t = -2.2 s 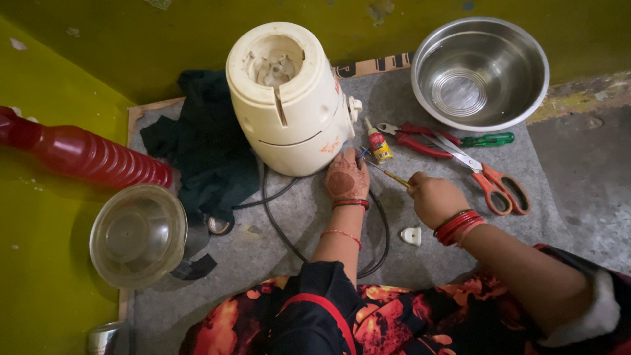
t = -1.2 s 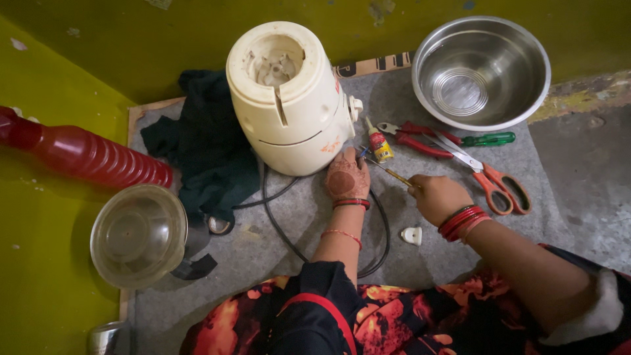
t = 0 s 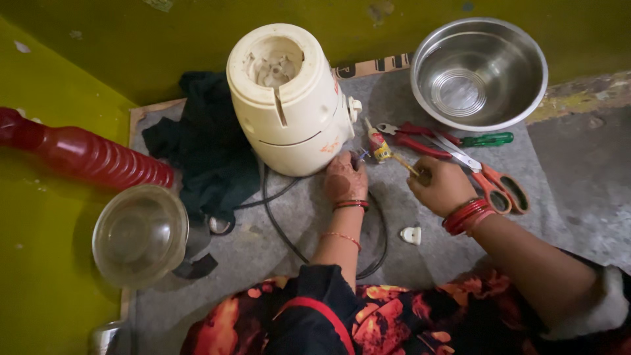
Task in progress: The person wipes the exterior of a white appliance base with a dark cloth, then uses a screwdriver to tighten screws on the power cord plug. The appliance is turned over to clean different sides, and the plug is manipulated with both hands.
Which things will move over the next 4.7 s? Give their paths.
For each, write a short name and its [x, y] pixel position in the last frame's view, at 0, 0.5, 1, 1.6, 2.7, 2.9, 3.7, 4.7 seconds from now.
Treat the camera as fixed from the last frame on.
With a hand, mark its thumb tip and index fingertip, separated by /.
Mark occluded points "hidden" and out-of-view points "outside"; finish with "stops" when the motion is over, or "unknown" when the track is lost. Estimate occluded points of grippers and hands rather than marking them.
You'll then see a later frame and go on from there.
yellow screwdriver: [406, 166] [389, 154] [403, 143] [401, 145] [410, 140] stops
blue plug insert: [363, 155] [379, 169] [385, 162] [384, 165] [391, 162] stops
left hand: [360, 159]/[355, 157] [371, 176]/[368, 173] [380, 168]/[376, 157] [383, 170]/[383, 153] [389, 165]/[383, 167] [391, 166]/[386, 167] [393, 168]/[390, 162] [393, 166]/[388, 162]
right hand: [411, 180]/[417, 173] [386, 178]/[383, 163] [391, 172]/[389, 164] [391, 175]/[385, 165] [399, 164]/[395, 160] stops

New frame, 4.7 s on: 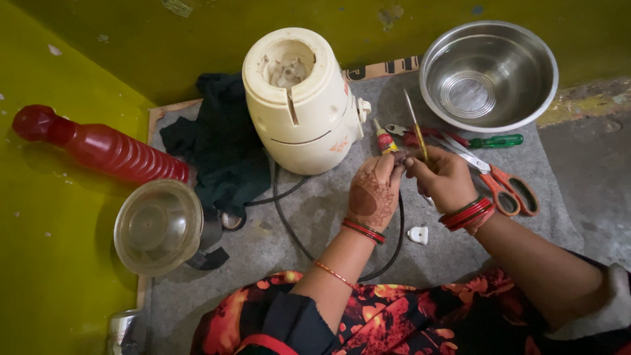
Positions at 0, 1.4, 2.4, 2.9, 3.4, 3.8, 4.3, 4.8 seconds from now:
yellow screwdriver: [421, 141] [407, 166] [410, 165] [409, 166] [412, 168] [415, 165] [416, 163] [415, 160]
blue plug insert: [402, 161] [361, 148] [364, 147] [362, 147] [364, 148] stops
left hand: [402, 166]/[396, 163] [362, 157]/[360, 140] [362, 153]/[361, 144] [360, 151]/[357, 148] [363, 153]/[359, 143] [362, 153]/[361, 151] [364, 152]/[359, 139] [365, 152]/[364, 142]
right hand: [410, 162]/[404, 160] [423, 179]/[415, 168] [423, 176]/[416, 163] [423, 177]/[415, 164] [426, 178]/[419, 164] [428, 175]/[420, 162] [429, 174]/[420, 161] [426, 167]/[422, 160]

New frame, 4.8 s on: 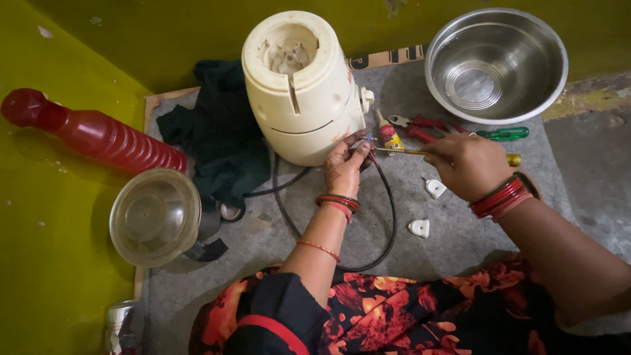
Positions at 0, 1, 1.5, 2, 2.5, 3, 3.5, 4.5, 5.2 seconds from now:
yellow screwdriver: [418, 152] [414, 158] [414, 163] [432, 207] [434, 213] stops
blue plug insert: [369, 140] [372, 138] [374, 139] [368, 139] [408, 155] [409, 153] [416, 146] [413, 138] [414, 140]
left hand: [366, 144]/[365, 133] [369, 144]/[368, 130] [372, 145]/[371, 129] [364, 143]/[360, 132] [396, 153]/[396, 149] [401, 169]/[403, 165] [397, 155]/[399, 148] [407, 146]/[403, 143] [407, 144]/[401, 142]
right hand: [428, 159]/[425, 152] [427, 164]/[426, 163] [425, 165]/[427, 182] [416, 187]/[418, 189] [415, 167]/[408, 144] [419, 159]/[418, 154] [420, 153]/[411, 154] [416, 141]/[414, 143] [416, 145]/[416, 146]

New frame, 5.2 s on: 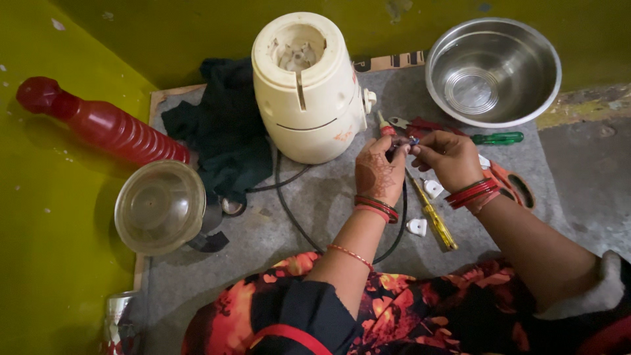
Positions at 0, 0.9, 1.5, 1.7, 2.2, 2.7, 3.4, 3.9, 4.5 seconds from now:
blue plug insert: [413, 142] [410, 145] [401, 146] [401, 149] [403, 149] [399, 146] [402, 147] [403, 152] [402, 153]
left hand: [407, 146]/[400, 144] [407, 147]/[401, 141] [400, 150]/[401, 144] [401, 154]/[400, 149] [397, 155]/[393, 153] [401, 152]/[400, 141] [399, 154]/[404, 143] [403, 160]/[407, 154] [402, 161]/[409, 151]
right hand: [415, 148]/[415, 149] [412, 152]/[416, 152] [406, 166]/[403, 149] [401, 169]/[401, 147] [408, 168]/[407, 150] [412, 157]/[409, 157] [413, 156]/[412, 151] [415, 159]/[413, 159] [420, 157]/[427, 148]

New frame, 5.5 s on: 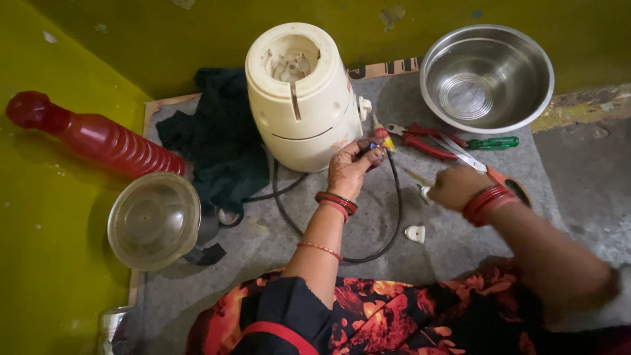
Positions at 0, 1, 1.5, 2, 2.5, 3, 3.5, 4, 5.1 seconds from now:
yellow screwdriver: [422, 180] [438, 151] stops
right hand: [433, 193]/[443, 192] [461, 163]/[461, 145] [461, 163]/[460, 147] [461, 164]/[461, 147] [457, 162]/[459, 142] [455, 166]/[461, 145] [455, 164]/[456, 146] [454, 158]/[452, 147] [451, 161]/[452, 146]

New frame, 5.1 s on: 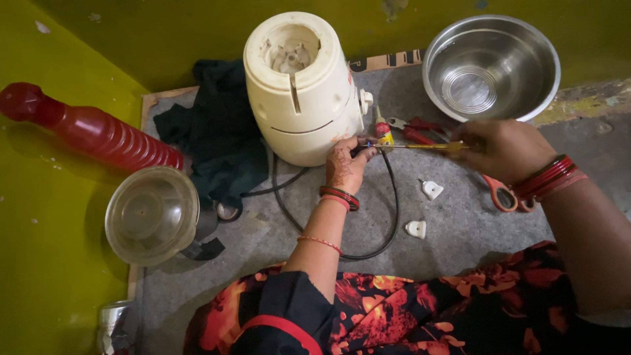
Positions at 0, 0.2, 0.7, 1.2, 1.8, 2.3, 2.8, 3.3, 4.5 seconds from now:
right hand: [453, 155]/[454, 141] [456, 152]/[453, 146] [454, 158]/[453, 143] [453, 157]/[451, 146] [453, 157]/[452, 148] [451, 159]/[452, 145] [454, 158]/[452, 145] [450, 166]/[454, 155] [444, 163]/[443, 161]

